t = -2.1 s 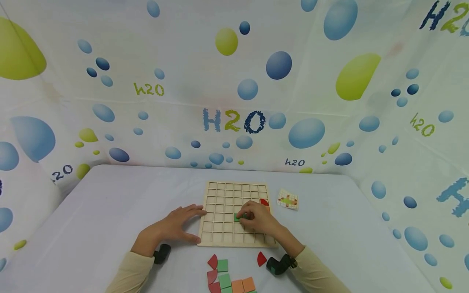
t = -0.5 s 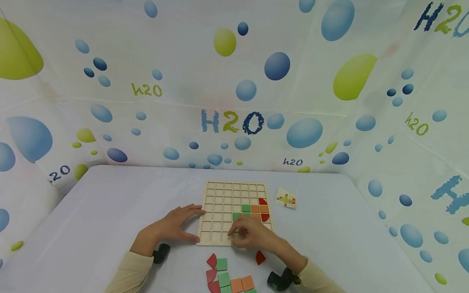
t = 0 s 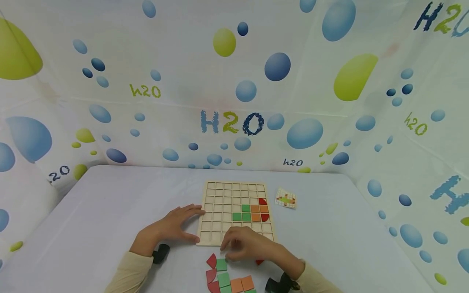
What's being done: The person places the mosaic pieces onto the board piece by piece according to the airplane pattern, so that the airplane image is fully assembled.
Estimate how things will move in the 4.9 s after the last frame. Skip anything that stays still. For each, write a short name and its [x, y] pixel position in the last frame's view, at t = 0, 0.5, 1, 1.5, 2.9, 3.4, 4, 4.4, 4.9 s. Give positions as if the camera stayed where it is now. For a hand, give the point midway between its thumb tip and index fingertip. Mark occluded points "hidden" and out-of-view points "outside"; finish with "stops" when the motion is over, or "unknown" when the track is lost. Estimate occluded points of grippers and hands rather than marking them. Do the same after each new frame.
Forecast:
green square tile: [221, 265] [222, 266] [223, 268] [225, 268] [233, 241] [237, 225] [240, 215] [239, 213] [238, 211]
right hand: [218, 254] [216, 267] [218, 269] [220, 269] [227, 244] [230, 228] [234, 216] [234, 214] [232, 212]

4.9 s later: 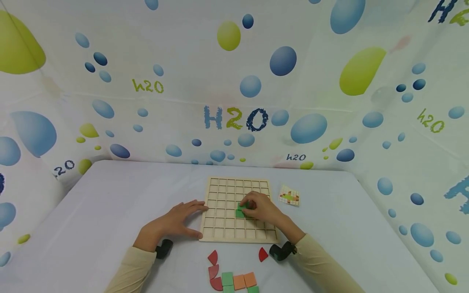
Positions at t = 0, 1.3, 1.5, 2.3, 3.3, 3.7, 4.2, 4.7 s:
orange square tile: [250, 280] [250, 280] [250, 280] [250, 280] [250, 280] [250, 280] [250, 280] [244, 271]
right hand: [235, 208] [234, 212] [234, 215] [231, 227] [230, 244] [231, 250] [234, 269] [236, 271]

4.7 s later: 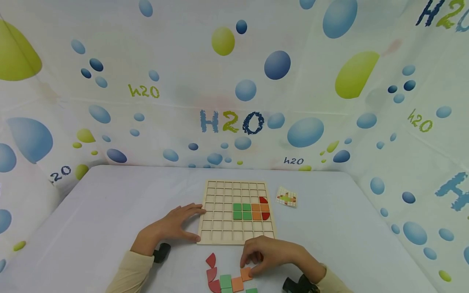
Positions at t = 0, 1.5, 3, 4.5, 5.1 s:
orange square tile: [247, 274] [242, 248] [237, 226] stops
right hand: [240, 272] [236, 248] [232, 229] [243, 243] [250, 256]

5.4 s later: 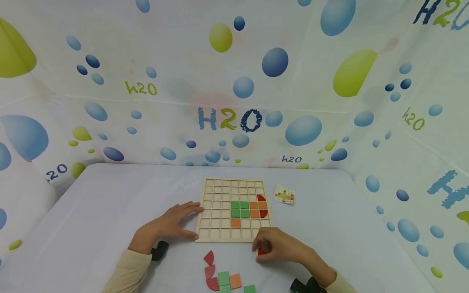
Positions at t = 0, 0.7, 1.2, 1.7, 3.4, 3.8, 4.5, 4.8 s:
red quarter-circle tile: [262, 253] [258, 254] [251, 248] [245, 240] [236, 231] stops
right hand: [249, 256] [249, 258] [242, 252] [236, 243] [229, 235] [228, 237] [223, 246] [226, 255]

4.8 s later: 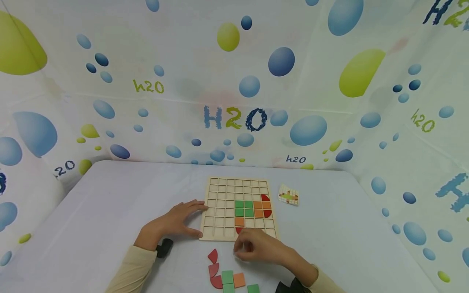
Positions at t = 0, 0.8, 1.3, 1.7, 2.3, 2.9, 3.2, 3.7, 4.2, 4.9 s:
orange square tile: [239, 280] [239, 280] [239, 278] [239, 273] [239, 251] [243, 229] [244, 221] [244, 211] [243, 203] [240, 197]
right hand: [230, 254] [233, 281] [234, 278] [233, 273] [234, 252] [237, 229] [238, 222] [238, 211] [237, 204] [235, 198]

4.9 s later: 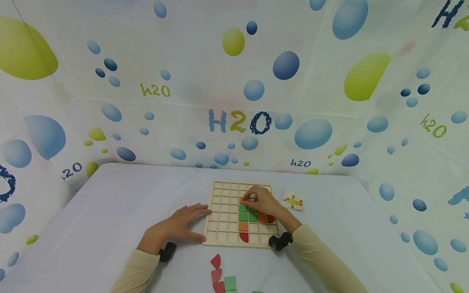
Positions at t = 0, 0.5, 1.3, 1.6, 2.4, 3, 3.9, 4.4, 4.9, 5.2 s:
right hand: [238, 202] [237, 201] [238, 202] [237, 205] [228, 219] [221, 234] [210, 264] [211, 266] [216, 265] [217, 264]

